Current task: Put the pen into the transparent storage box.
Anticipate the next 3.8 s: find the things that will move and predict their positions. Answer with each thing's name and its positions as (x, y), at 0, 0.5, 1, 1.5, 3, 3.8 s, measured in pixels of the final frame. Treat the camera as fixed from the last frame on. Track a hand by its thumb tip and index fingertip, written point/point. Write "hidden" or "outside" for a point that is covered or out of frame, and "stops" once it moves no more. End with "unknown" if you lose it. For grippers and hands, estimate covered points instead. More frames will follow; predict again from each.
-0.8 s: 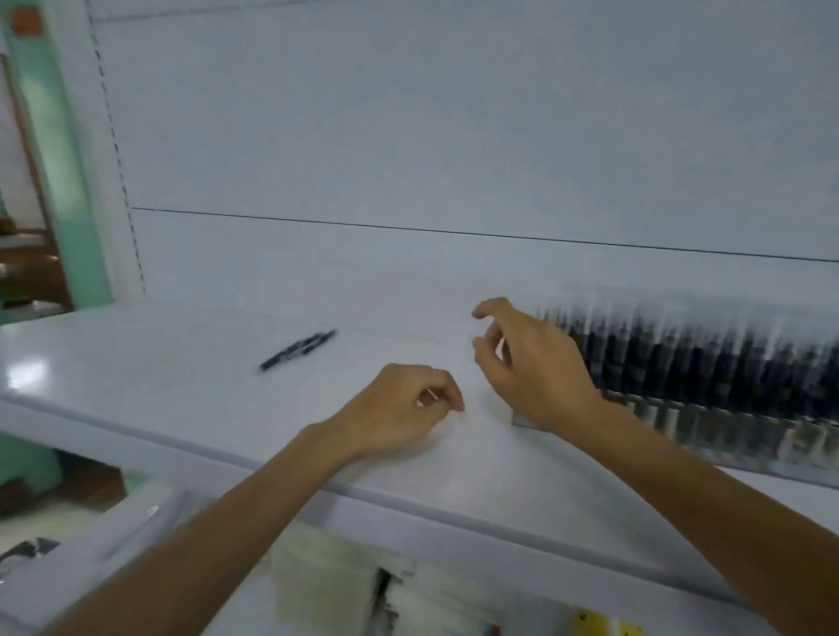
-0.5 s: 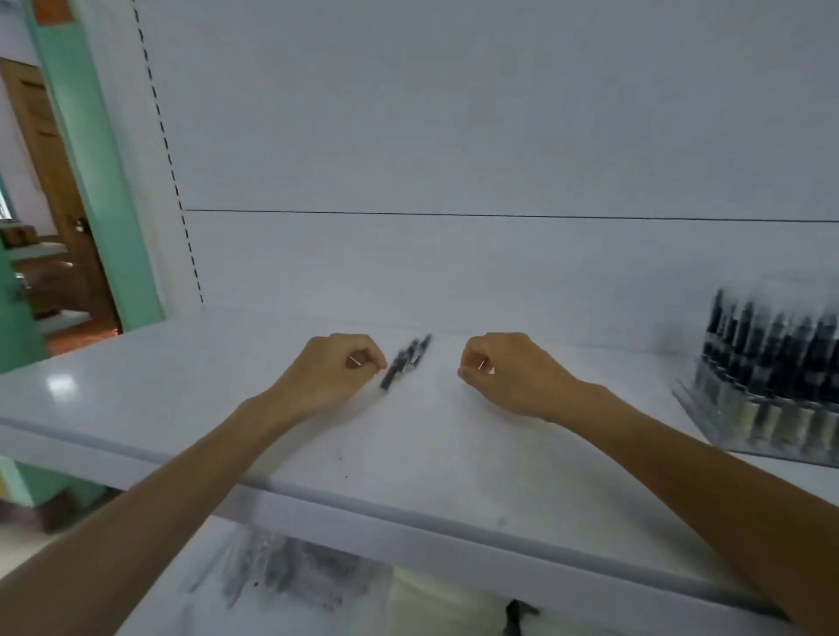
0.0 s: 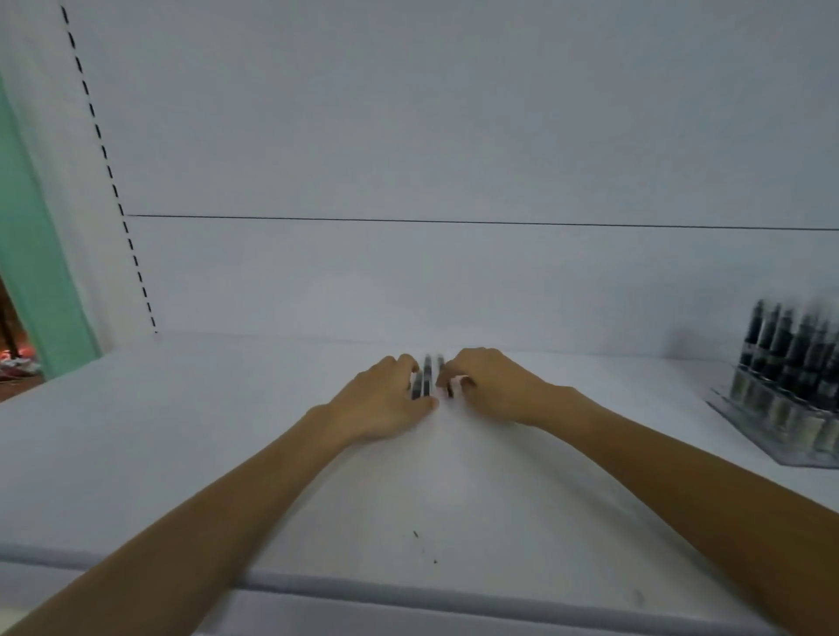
black pen with clear cap: (444, 376) (474, 380) (624, 377) outside outside hidden
black pen with clear cap: (427, 376) (444, 375) (572, 358) outside outside outside
black pen with clear cap: (416, 383) (441, 375) (568, 359) outside outside outside
left hand: (442, 397)/(422, 368) (422, 384)/(422, 375) (553, 373)/(556, 388) outside outside outside
right hand: (469, 381)/(439, 385) (469, 366)/(468, 353) (611, 367)/(620, 309) outside outside outside

